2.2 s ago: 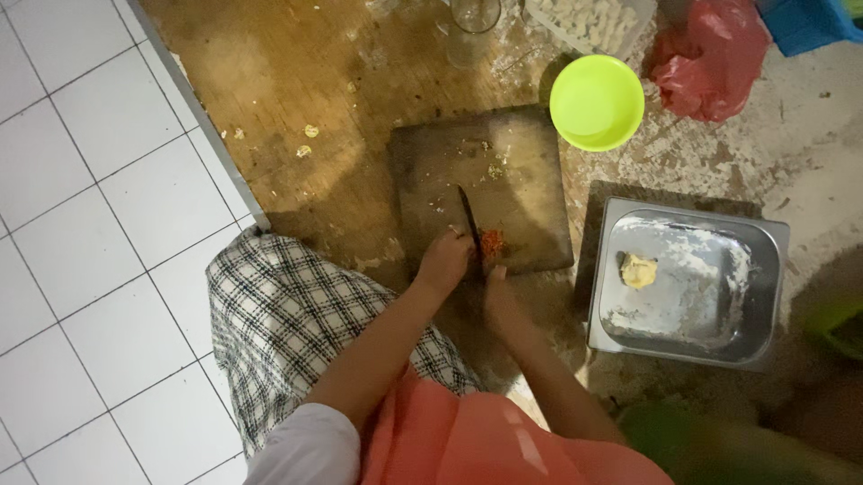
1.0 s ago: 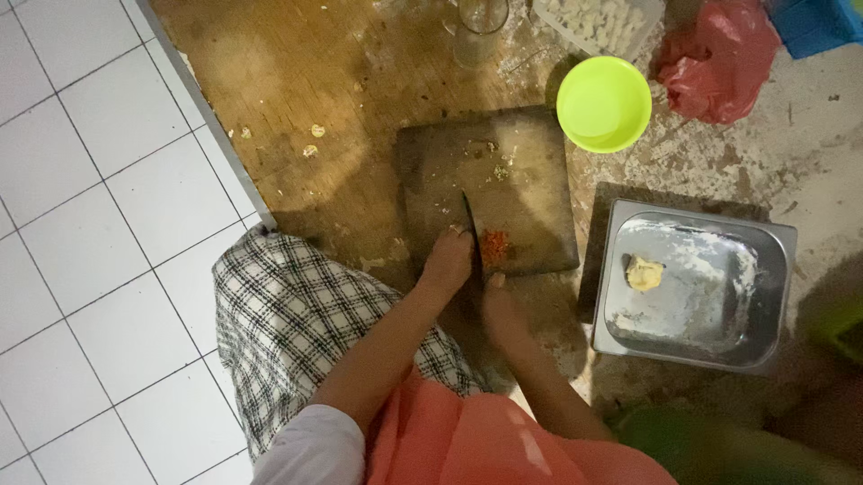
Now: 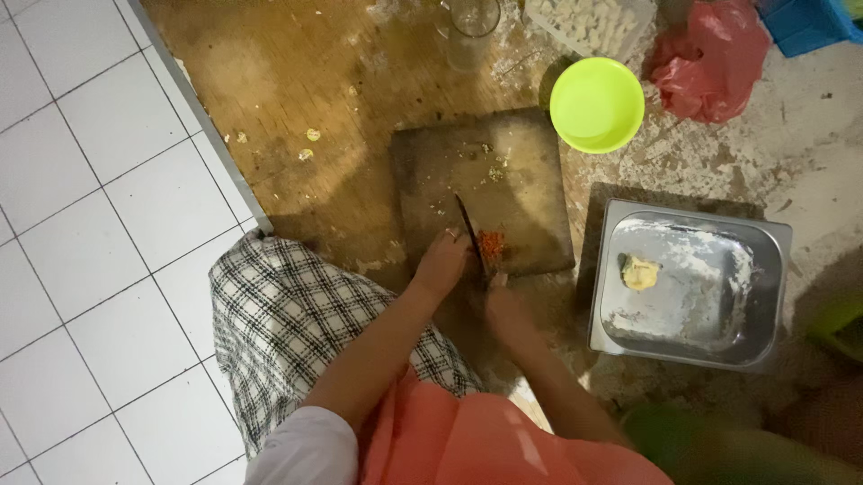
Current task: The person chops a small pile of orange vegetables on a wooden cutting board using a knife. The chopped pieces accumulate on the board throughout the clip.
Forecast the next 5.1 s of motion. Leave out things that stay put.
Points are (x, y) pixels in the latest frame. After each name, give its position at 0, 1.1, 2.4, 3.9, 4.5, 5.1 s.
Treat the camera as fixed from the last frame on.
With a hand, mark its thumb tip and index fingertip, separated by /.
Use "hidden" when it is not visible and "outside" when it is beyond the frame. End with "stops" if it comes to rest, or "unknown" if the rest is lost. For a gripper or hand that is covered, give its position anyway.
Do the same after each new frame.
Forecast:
dark-bladed kitchen knife: (473, 238) (471, 240) (467, 237) (531, 211) (527, 209) (521, 206)
pile of chopped orange vegetables: (491, 245) (491, 245) (491, 245) (491, 245) (491, 245) (516, 219)
left hand: (463, 253)/(467, 238) (459, 254)/(464, 247) (459, 256)/(463, 249) (461, 260)/(466, 245) (491, 251)/(491, 244) (516, 209)/(522, 196)
right hand: (494, 289)/(496, 292) (486, 291)/(492, 285) (477, 295)/(489, 281) (533, 267)/(556, 261) (524, 260)/(546, 253) (521, 250)/(539, 243)

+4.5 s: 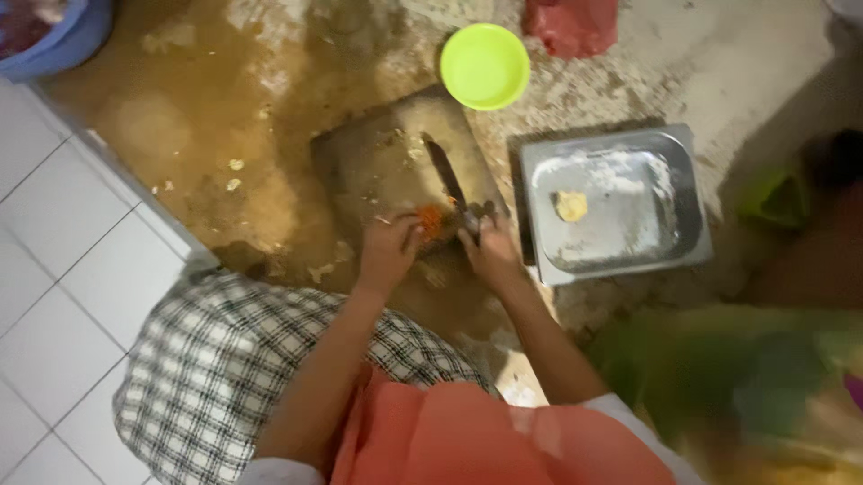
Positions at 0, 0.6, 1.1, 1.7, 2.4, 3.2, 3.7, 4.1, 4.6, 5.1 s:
dark-bladed kitchen knife: (453, 187) (452, 187) (447, 196) (457, 204) (444, 217) (451, 210) (460, 206) (424, 228) (435, 218) (430, 223)
pile of chopped orange vegetables: (429, 221) (441, 196) (437, 209) (434, 223) (431, 220) (437, 219) (438, 226) (435, 205) stops
left hand: (420, 229)/(418, 223) (433, 186)/(436, 173) (449, 209)/(440, 206) (428, 212)/(426, 215) (416, 226)/(428, 206) (429, 220)/(438, 212) (425, 217)/(429, 212) (399, 214)/(401, 208) (413, 223)/(421, 206) (421, 225)/(423, 220)
right hand: (462, 234)/(483, 224) (461, 227)/(478, 218) (459, 246)/(471, 252) (467, 250)/(482, 254) (459, 255)/(476, 251) (468, 254)/(484, 247) (475, 259)/(489, 255) (443, 276)/(454, 277) (452, 263)/(465, 258) (449, 271)/(462, 268)

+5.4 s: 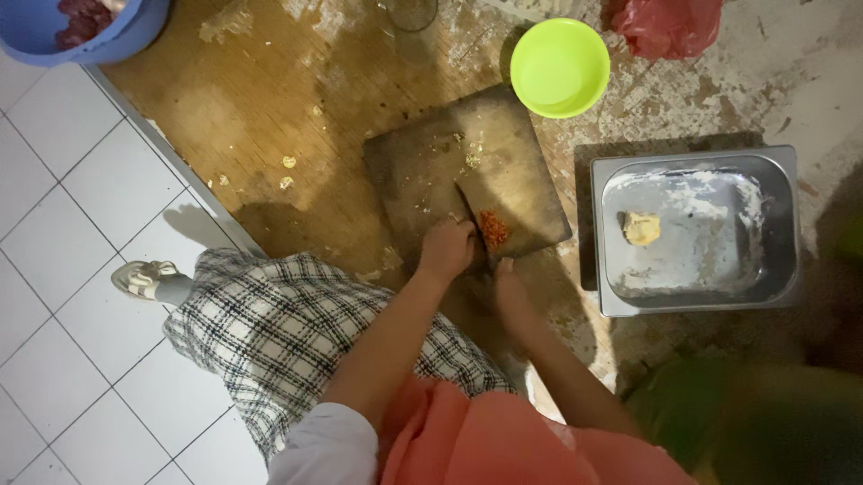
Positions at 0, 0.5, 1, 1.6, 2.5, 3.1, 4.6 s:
pile of chopped orange vegetables: (492, 229) (492, 229) (492, 229) (492, 229) (492, 229) (479, 230) (479, 240)
right hand: (493, 275)/(499, 277) (496, 268)/(496, 272) (495, 267)/(499, 268) (502, 258)/(494, 273) (503, 272)/(519, 273) (498, 268)/(508, 259) (501, 283)/(518, 277)

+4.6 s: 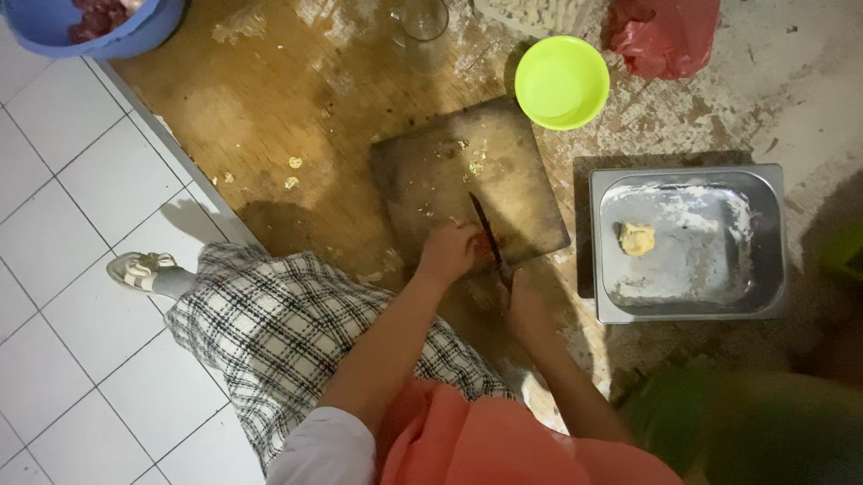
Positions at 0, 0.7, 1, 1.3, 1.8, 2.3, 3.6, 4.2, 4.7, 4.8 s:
dark-bladed kitchen knife: (489, 236) (487, 233) (479, 221) (507, 215) (501, 224) (493, 221) (487, 227) (489, 225) (489, 215) (493, 214)
left hand: (471, 242)/(476, 232) (473, 246)/(475, 233) (478, 243)/(479, 233) (470, 237)/(483, 215) (487, 246)/(487, 235) (486, 240)/(491, 233) (458, 232)/(462, 221) (465, 238)/(475, 229) (469, 239)/(486, 230) (474, 243)/(483, 235)
right hand: (500, 287)/(515, 282) (507, 270)/(513, 278) (493, 271)/(512, 262) (517, 266)/(534, 263) (516, 273)/(532, 273) (510, 266)/(510, 273) (498, 264)/(502, 268) (503, 270)/(513, 270) (500, 266)/(512, 264) (498, 262)/(509, 260)

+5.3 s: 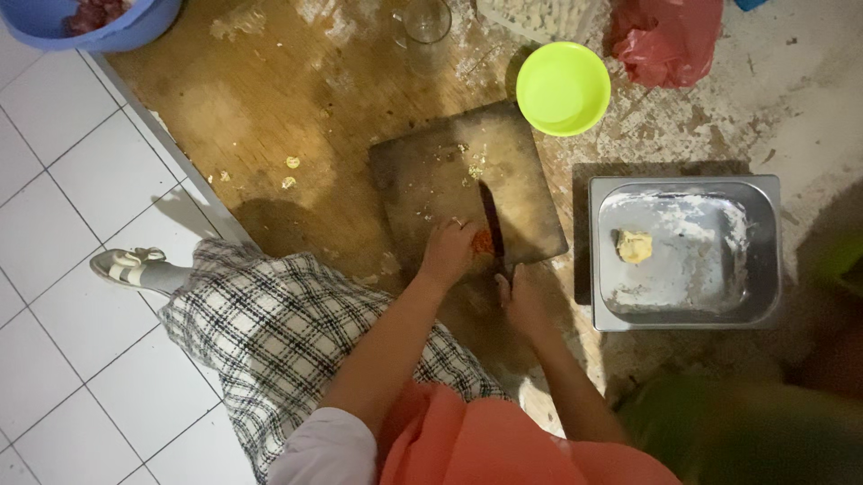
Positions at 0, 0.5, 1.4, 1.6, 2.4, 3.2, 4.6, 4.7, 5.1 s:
right hand: (498, 272)/(512, 270) (486, 275)/(492, 276) (500, 280)/(507, 274) (489, 276)/(494, 270) (511, 265)/(510, 278) (505, 250)/(513, 257) (502, 269)/(520, 257) (504, 268)/(521, 254) (501, 259)/(506, 264)

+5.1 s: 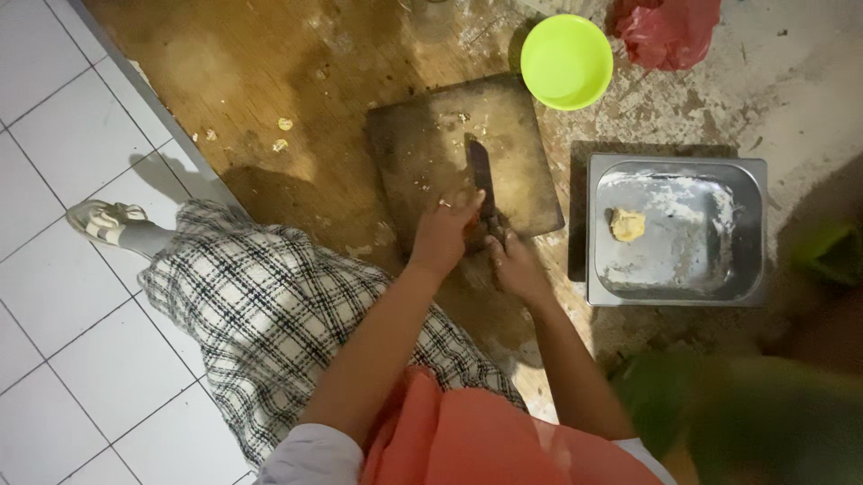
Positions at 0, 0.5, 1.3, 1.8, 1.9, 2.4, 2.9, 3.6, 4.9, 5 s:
dark-bladed kitchen knife: (484, 189) (492, 192) (481, 207) (486, 200) (471, 210) (493, 201) (491, 205) (478, 198) stops
pile of chopped orange vegetables: (472, 226) (476, 215) (468, 210) (464, 209) (470, 207) stops
left hand: (451, 226)/(483, 193) (442, 234)/(476, 194) (447, 240)/(461, 210) (446, 219)/(455, 197) (448, 220)/(446, 190) (449, 200)/(446, 196) (449, 221)/(462, 192) (459, 215)/(468, 204) (462, 218)/(462, 212) (463, 218)/(465, 213)
right hand: (490, 238)/(495, 244) (494, 235)/(496, 250) (488, 253)/(501, 249) (492, 250)/(509, 249) (485, 265)/(501, 260) (505, 258)/(520, 260) (502, 255)/(521, 254) (491, 253)/(506, 250) (494, 245)/(513, 236) (498, 245)/(517, 234)

